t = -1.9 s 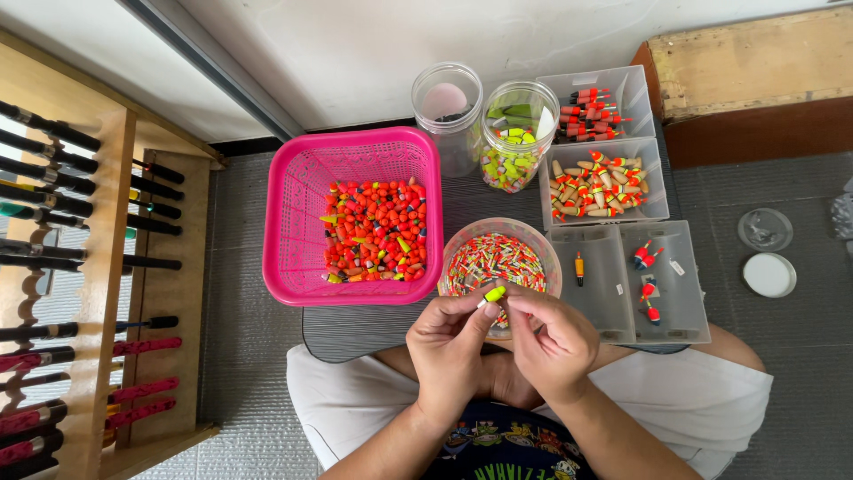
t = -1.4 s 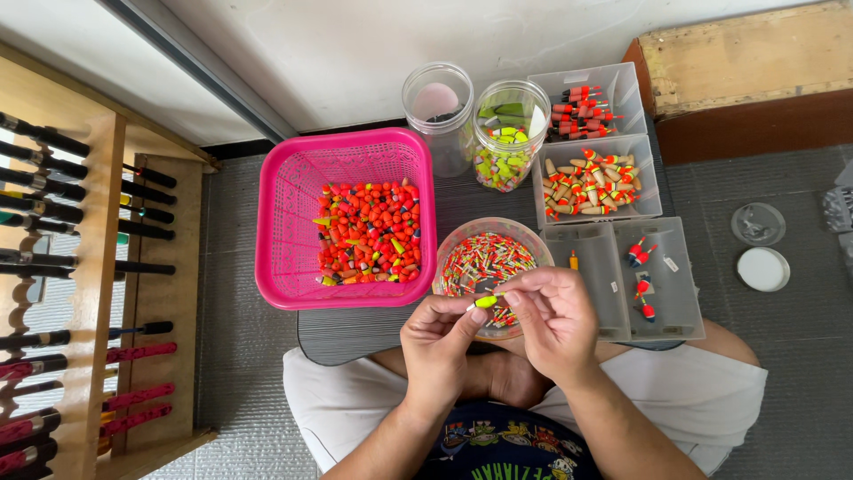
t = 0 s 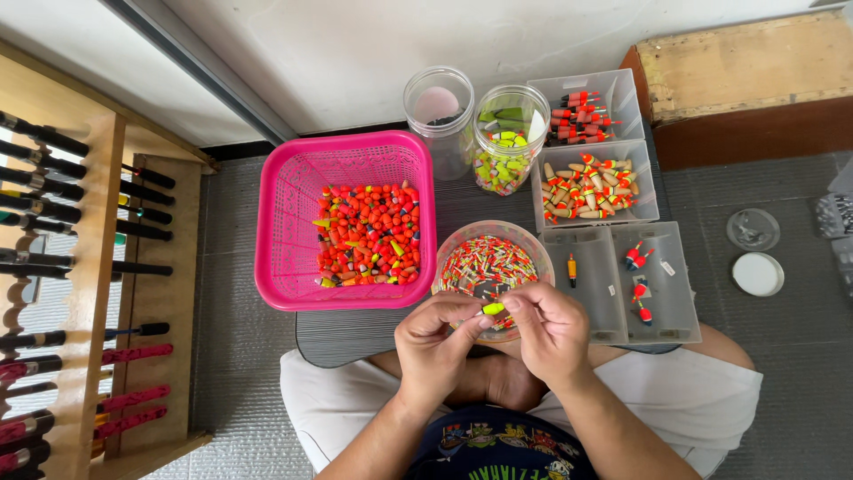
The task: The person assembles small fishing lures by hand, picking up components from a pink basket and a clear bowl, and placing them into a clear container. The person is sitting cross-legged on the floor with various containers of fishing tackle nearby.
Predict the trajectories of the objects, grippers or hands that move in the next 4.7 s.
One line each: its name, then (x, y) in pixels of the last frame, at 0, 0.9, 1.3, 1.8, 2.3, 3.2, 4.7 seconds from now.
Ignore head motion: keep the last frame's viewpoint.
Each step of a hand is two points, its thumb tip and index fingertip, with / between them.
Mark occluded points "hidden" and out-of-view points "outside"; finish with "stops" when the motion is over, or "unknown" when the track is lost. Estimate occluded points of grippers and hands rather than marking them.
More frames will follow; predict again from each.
yellow and white fishing float: (493, 308) (527, 292) (579, 156) hidden hidden hidden hidden
left hand: (490, 319)/(480, 313) (357, 381)/(401, 285) (435, 403)/(462, 365) (308, 292)/(317, 293) (370, 248)/(373, 234) (370, 252)/(371, 262) (364, 251)/(366, 253)
right hand: (513, 298)/(506, 302) (595, 249)/(506, 215) (680, 107)/(576, 64) (563, 191)/(544, 184) (465, 321)/(454, 297) (478, 278)/(471, 275) (486, 270)/(473, 264)

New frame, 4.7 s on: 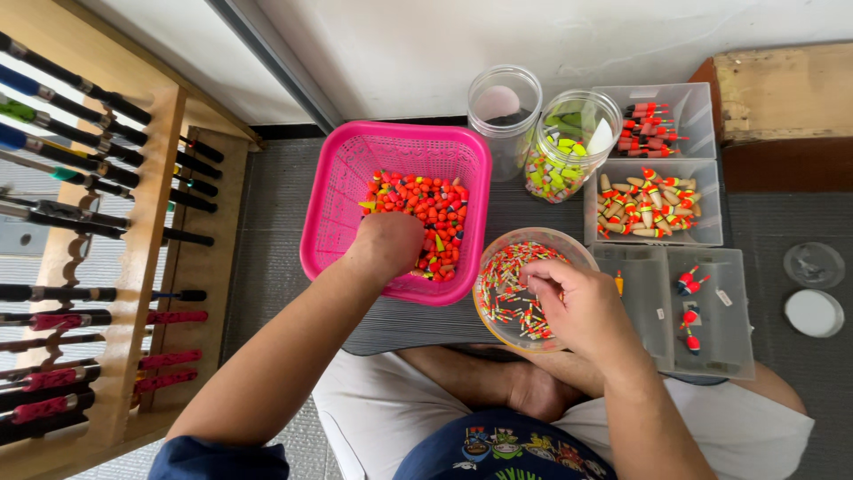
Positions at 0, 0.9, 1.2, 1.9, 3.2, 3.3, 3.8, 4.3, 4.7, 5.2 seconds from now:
yellow and white fishing float: hidden (526, 322) (524, 319) (525, 316) (511, 306) (512, 306) (510, 305) (516, 308) stops
left hand: (406, 246)/(406, 247) (522, 333)/(520, 340) (517, 328)/(524, 324) (516, 326)/(519, 326) (507, 318)/(512, 322) (507, 318)/(510, 325) (505, 316)/(512, 324) (512, 317)/(512, 324) (515, 313)/(513, 319) (512, 309)/(513, 306)
right hand: (535, 280)/(523, 272) (546, 297)/(544, 289) (550, 300)/(542, 302) (544, 306)/(536, 314) (538, 303)/(538, 306) (535, 305)/(533, 305) (541, 280)/(527, 280) (536, 295)/(550, 302) (552, 282)/(541, 269) (533, 291)/(532, 297)

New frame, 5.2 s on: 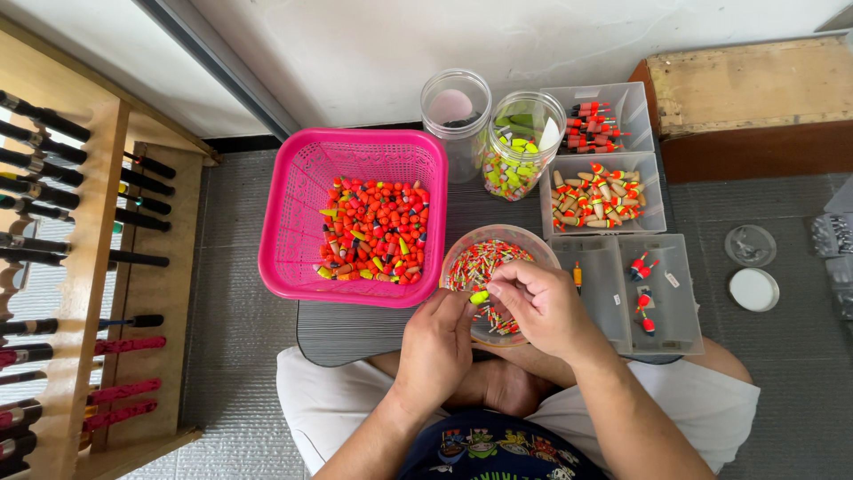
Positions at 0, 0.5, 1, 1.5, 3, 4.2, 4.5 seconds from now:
yellow and white fishing float: (478, 297) (507, 293) (514, 284) (573, 115) hidden hidden hidden
left hand: (472, 305)/(474, 302) (511, 317)/(505, 275) (340, 344)/(402, 259) (384, 311)/(380, 292) (353, 246)/(354, 240) (467, 318)/(472, 310) (467, 319)/(470, 311)
right hand: (492, 286)/(492, 292) (569, 250)/(504, 251) (605, 257)/(516, 227) (698, 97)/(608, 30) (463, 313)/(460, 306) (502, 287)/(497, 288) (499, 297)/(484, 286)

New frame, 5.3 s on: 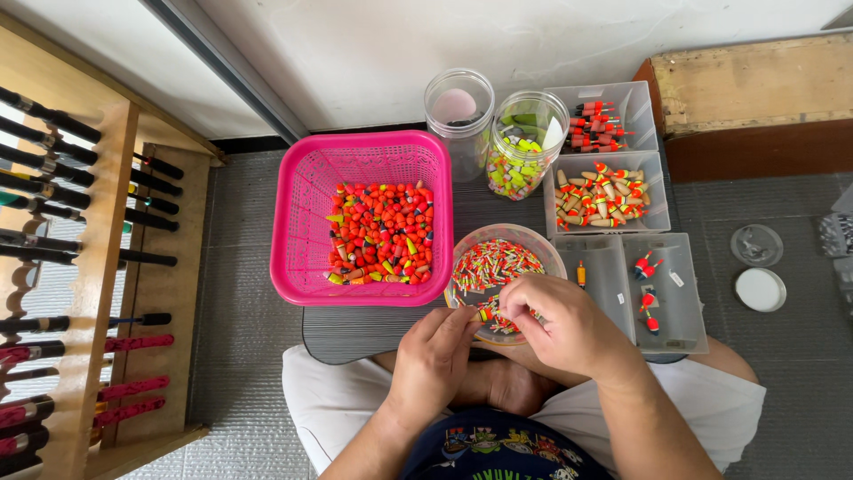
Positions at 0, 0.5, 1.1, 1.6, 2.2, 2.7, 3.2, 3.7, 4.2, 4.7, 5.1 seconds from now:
tan fishing float with orange top: (485, 315) (479, 311) (478, 311) (477, 309) (476, 308) (480, 306) (473, 296) (489, 298) (525, 275) (590, 245) hidden
small striped float peg: hidden hidden hidden (502, 290) (491, 301) (486, 293) (482, 285) (500, 290) (543, 268) (612, 243) hidden
left hand: (475, 325)/(474, 309) (471, 320)/(474, 310) (468, 321)/(471, 311) (469, 318)/(472, 310) (470, 315)/(475, 309) (474, 315)/(475, 306) (464, 307)/(474, 312) (484, 312)/(483, 303) (359, 355)/(419, 263) (420, 345)/(434, 300) (335, 266)/(336, 246)
right hand: (515, 303)/(520, 320) (505, 313)/(503, 303) (500, 289)/(498, 286) (512, 286)/(505, 283) (500, 299)/(493, 294) (492, 300)/(487, 299) (502, 289)/(493, 281) (529, 272)/(495, 275) (603, 250)/(519, 227) (684, 238)/(599, 196) (698, 210)/(651, 176)

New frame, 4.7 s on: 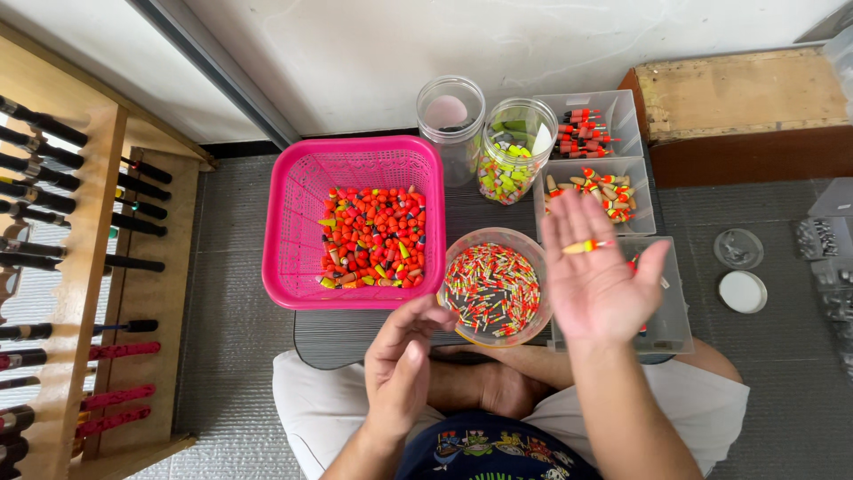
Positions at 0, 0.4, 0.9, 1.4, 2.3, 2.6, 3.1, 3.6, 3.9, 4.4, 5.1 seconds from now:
slim red and black fishing float: hidden hidden hidden hidden (484, 303) (486, 303) (485, 299) (486, 299) (486, 298) (487, 298) (511, 277)
left hand: (415, 344)/(429, 301) (330, 267)/(331, 247) (373, 246)/(377, 251) (390, 230)/(391, 223) (485, 314)/(486, 300) (488, 312)/(495, 302) (483, 308)/(484, 295) (486, 307)/(485, 298) (488, 304)/(489, 295) (483, 305)/(484, 292) (498, 304)/(492, 276)
right hand: (670, 239)/(588, 199) (683, 212)/(637, 179) (486, 300)/(480, 284) (467, 308)/(470, 308) (502, 296)/(498, 298) (497, 304)/(495, 306) (511, 290)/(502, 286) (503, 299)/(499, 289) (508, 289)/(502, 272) (497, 285)/(502, 299) (524, 269)/(510, 257)

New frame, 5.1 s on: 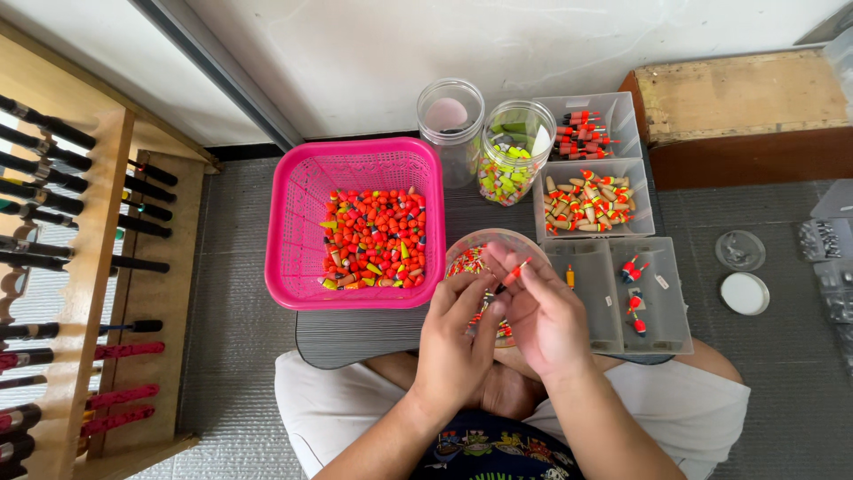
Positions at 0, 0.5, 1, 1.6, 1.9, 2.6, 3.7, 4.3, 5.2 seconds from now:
round red fishing float: hidden hidden hidden hidden hidden hidden (414, 319) (462, 314) (465, 310)
small striped float peg: hidden hidden hidden hidden hidden hidden hidden (477, 285) (476, 305)
left hand: (497, 304)/(491, 276) (456, 367)/(467, 313) (506, 345)/(501, 305) (364, 259)/(380, 260) (397, 257)/(401, 259) (406, 230)/(408, 243) (419, 329)/(415, 306) (459, 321)/(466, 304) (461, 318)/(466, 300)
right hand: (523, 269)/(510, 257) (596, 244)/(519, 229) (706, 116)/(647, 121) (534, 284)/(530, 276) (487, 319)/(473, 298) (465, 316)/(471, 321) (482, 295)/(482, 298) (491, 291)/(483, 284) (489, 303)/(487, 311)

